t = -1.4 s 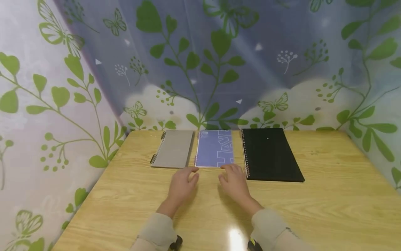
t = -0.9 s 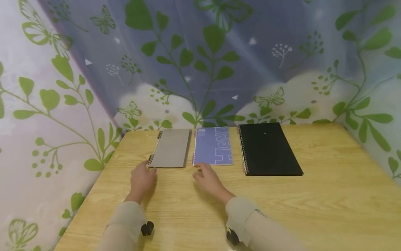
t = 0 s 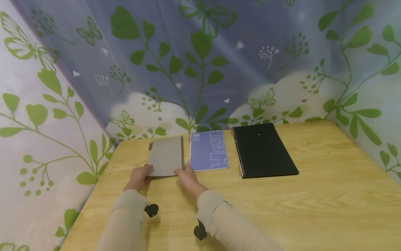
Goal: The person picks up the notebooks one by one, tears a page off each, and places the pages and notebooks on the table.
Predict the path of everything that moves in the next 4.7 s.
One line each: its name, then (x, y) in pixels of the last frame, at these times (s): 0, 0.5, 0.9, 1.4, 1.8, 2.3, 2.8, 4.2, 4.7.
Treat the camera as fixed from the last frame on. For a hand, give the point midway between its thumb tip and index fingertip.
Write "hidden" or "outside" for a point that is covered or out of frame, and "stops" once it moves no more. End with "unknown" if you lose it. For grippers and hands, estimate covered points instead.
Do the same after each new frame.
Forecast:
grey spiral notebook: (165, 156) (161, 155) (161, 165) (164, 198) (165, 200) (166, 200) (161, 203) (144, 202) (144, 202)
left hand: (153, 165) (152, 164) (149, 175) (150, 208) (149, 208) (152, 204) (153, 192) (114, 202) (145, 191)
right hand: (182, 165) (183, 166) (180, 178) (183, 202) (186, 205) (182, 202) (159, 188) unknown

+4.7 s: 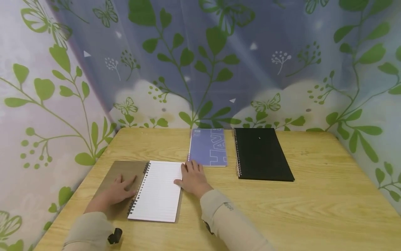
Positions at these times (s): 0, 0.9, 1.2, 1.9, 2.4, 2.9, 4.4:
left hand: (142, 179) (141, 180) (141, 179) (146, 170) (145, 171) stops
right hand: (180, 169) (173, 180) (176, 180) (176, 181) (175, 182) (178, 183) (181, 187)

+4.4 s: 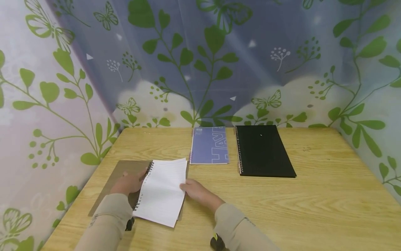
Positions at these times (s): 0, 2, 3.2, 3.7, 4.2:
white lined page: (162, 191) (288, 146) (323, 163) stops
left hand: (148, 171) (138, 173) (111, 195) (110, 196) (105, 185)
right hand: (184, 184) (300, 143) (330, 165) unknown

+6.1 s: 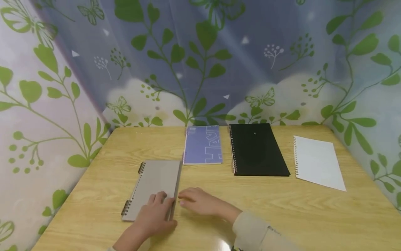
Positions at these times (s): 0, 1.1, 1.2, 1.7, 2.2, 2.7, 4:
purple spiral notebook: (203, 144) (203, 145) (203, 145) (203, 141) (204, 157) (208, 183) (187, 183)
left hand: (177, 204) (188, 149) (188, 149) (192, 147) (188, 165) (190, 189) (170, 170)

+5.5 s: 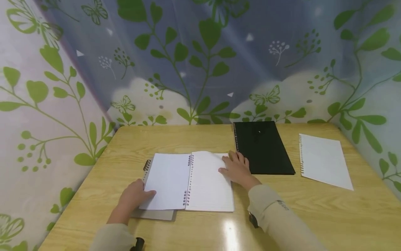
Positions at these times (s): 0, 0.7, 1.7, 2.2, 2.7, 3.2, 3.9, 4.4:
left hand: (151, 188) (181, 164) unknown
right hand: (219, 162) (223, 166) (226, 168) (226, 169) (226, 170) (226, 170) (228, 183) (229, 185)

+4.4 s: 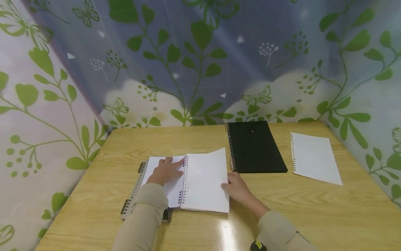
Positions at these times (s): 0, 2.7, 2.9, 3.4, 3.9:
white lined page: (206, 181) (341, 185) (341, 185) (346, 186) (346, 186)
right hand: (224, 184) (358, 184) (344, 168) (257, 175) (224, 200)

